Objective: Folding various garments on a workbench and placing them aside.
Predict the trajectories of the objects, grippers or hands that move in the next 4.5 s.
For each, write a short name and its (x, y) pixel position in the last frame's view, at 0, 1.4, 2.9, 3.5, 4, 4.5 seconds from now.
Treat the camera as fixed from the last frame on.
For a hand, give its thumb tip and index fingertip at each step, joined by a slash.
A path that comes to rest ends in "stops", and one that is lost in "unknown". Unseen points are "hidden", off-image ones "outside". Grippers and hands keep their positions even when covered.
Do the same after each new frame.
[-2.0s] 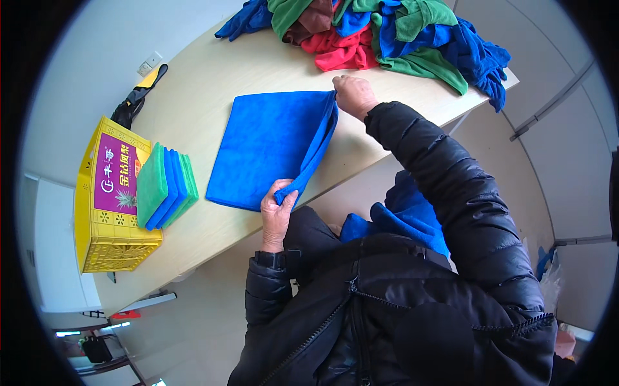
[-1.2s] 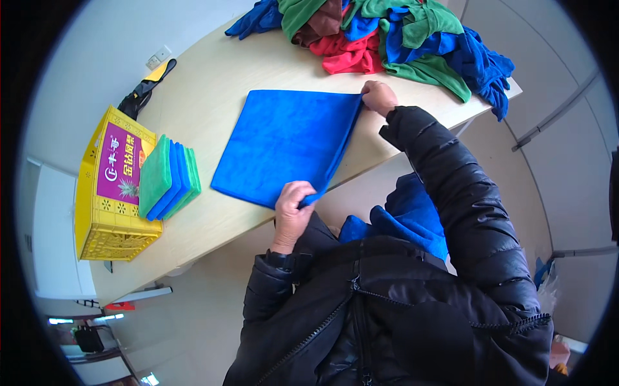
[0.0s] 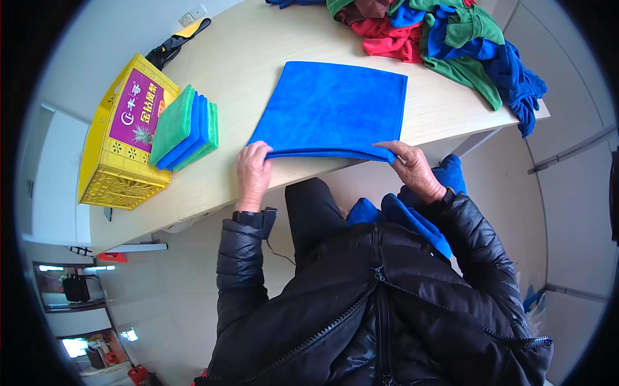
blue microfiber towel: (334, 109) (335, 116) (321, 129) (322, 134) (291, 40) (316, 114)
left hand: (267, 162)/(270, 150) (283, 92)/(278, 89) (293, 167)/(287, 151) (264, 137)/(261, 130) (197, 33)/(190, 28) (264, 178)/(265, 173)
right hand: (387, 162)/(375, 149) (392, 101)/(394, 105) (353, 161)/(347, 135) (369, 103)/(362, 91) outside (396, 139)/(392, 137)

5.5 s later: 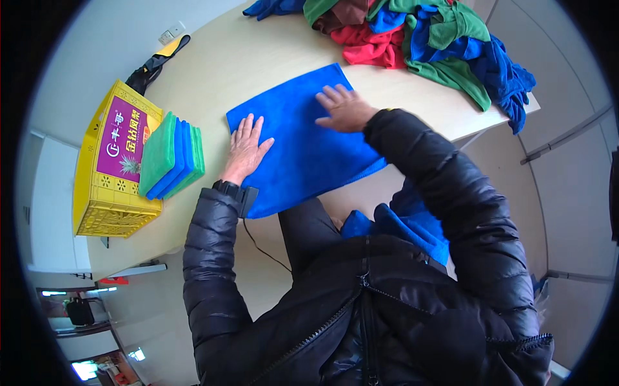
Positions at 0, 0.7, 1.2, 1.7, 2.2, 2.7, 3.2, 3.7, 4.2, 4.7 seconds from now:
right hand: (321, 125)/(324, 97) (303, 100)/(306, 79) (330, 92)/(338, 71) (338, 166)/(337, 137) unknown

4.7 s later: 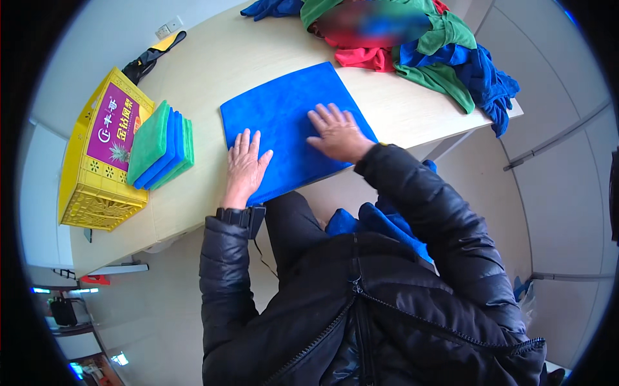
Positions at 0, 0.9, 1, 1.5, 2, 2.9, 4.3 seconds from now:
blue microfiber towel: (295, 128) (295, 128) (295, 128) (295, 128) (295, 128) (295, 128) (284, 141)
left hand: (270, 156)/(257, 134) (259, 149)/(245, 128) (260, 144)/(246, 124) (260, 106)/(248, 92) (243, 132)/(229, 115) (275, 204)/(279, 191) (234, 145)/(230, 143)
right hand: (313, 139)/(318, 112) (325, 113)/(329, 89) unknown

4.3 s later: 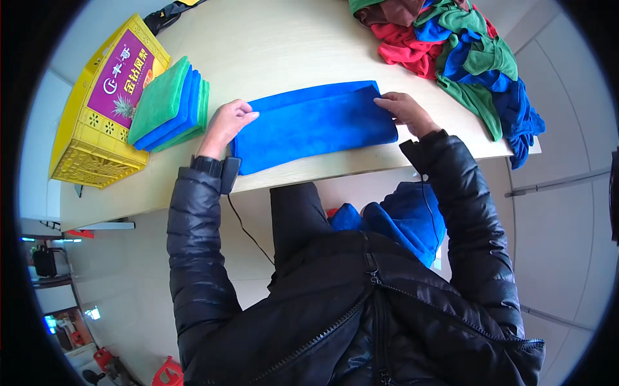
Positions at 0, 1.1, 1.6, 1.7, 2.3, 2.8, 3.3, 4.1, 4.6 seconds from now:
left hand: (256, 116)/(251, 114) (247, 139)/(233, 127) (251, 143)/(239, 124) (275, 148)/(268, 123) (278, 185)/(270, 156) (307, 140)/(297, 115) (270, 136)/(255, 116) (291, 128)/(275, 108) (282, 128)/(265, 110)
right hand: (375, 100)/(374, 105) (385, 119)/(391, 114) (385, 123)/(391, 109) (372, 128)/(378, 105) (371, 174)/(376, 140) (323, 141)/(330, 113) (363, 123)/(373, 100) (366, 117)/(371, 93) (362, 127)/(365, 101)

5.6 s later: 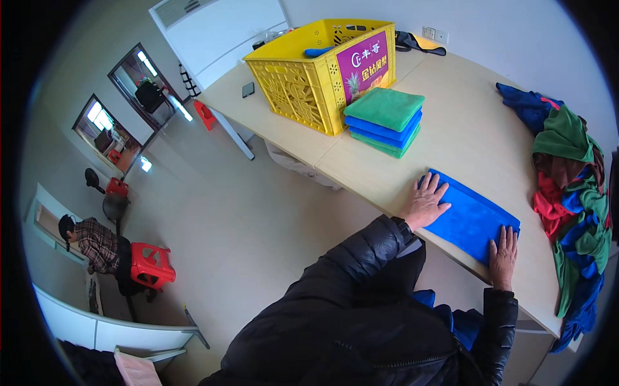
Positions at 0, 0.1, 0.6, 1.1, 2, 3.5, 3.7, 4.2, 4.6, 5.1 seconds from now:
blue microfiber towel: (469, 219) (469, 219) (469, 219) (469, 219) (471, 230) (498, 248) stops
left hand: (449, 206)/(445, 182) (449, 207)/(446, 183) (445, 208)/(444, 184) (448, 216)/(455, 195) (435, 196)/(432, 191) (514, 236)/(505, 235) (499, 218)/(490, 218) (475, 236)/(480, 216) (474, 246)/(485, 223) (474, 250)/(482, 227)
right hand: (493, 243)/(506, 228) (494, 245)/(506, 230) (489, 247)/(504, 232) (476, 237)/(491, 223) (468, 226)/(485, 213) (444, 273)/(464, 253) (443, 271)/(462, 251) (448, 272)/(462, 253) (476, 248)/(492, 230) (487, 237)/(501, 225)

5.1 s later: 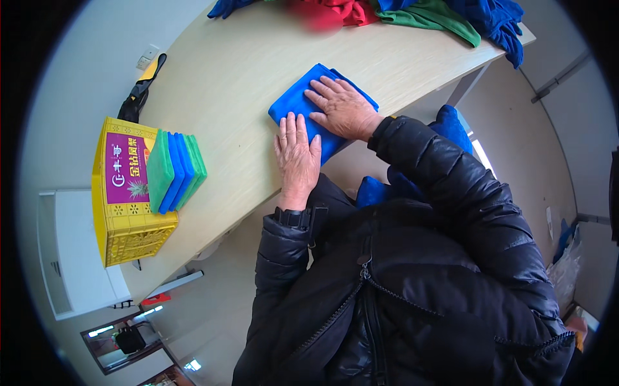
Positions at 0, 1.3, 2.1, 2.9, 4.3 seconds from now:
left hand: (318, 136)/(299, 116) (336, 104)/(330, 81) unknown
right hand: (312, 114)/(309, 89) (354, 140)/(343, 133) (343, 186)/(326, 156) (318, 105)/(315, 81) (331, 128)/(313, 105)

